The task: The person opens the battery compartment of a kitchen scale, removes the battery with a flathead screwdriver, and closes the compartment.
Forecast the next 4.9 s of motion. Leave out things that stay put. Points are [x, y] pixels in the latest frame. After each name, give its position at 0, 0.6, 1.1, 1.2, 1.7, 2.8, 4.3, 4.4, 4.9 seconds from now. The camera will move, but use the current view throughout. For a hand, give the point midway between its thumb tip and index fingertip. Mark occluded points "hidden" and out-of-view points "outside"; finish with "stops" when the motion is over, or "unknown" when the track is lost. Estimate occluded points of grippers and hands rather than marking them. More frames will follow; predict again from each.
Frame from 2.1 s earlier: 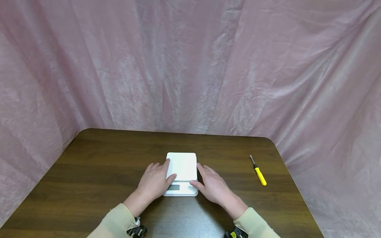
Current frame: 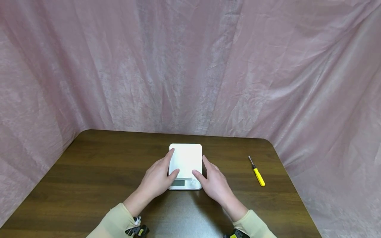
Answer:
white kitchen scale: [186, 166] [188, 158] [190, 155] [190, 155] [190, 158] [188, 165] stops
left hand: [174, 159] [173, 152] [174, 153] [175, 154] [176, 161] [177, 170] stops
right hand: [197, 162] [201, 155] [201, 154] [201, 154] [201, 158] [198, 174] stops

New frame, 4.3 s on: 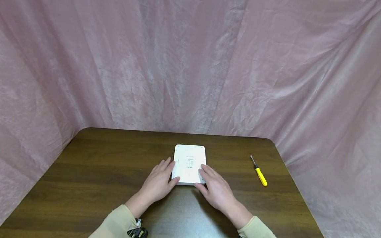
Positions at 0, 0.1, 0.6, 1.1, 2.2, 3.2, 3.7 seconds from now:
left hand: [175, 169] [175, 170] [176, 171] [175, 156] [175, 163] [175, 181] [176, 183]
right hand: [195, 176] [196, 176] [198, 175] [198, 184] [204, 182] [208, 170] [207, 168]

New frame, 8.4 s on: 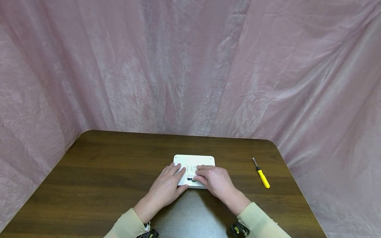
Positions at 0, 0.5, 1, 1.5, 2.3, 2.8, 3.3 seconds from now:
small white battery cover: [193, 176] [193, 177] [193, 177] [194, 175] [193, 175] [194, 173] [203, 171]
right hand: [193, 175] [194, 177] [193, 177] [193, 174] [193, 177] [195, 174] [203, 169]

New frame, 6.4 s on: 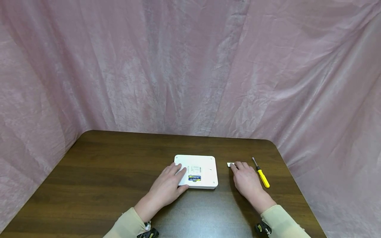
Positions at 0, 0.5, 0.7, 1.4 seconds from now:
yellow-handled screwdriver: [261, 173] [261, 173] [261, 173] [254, 165]
right hand: [231, 168] [235, 167] [237, 167] [251, 170]

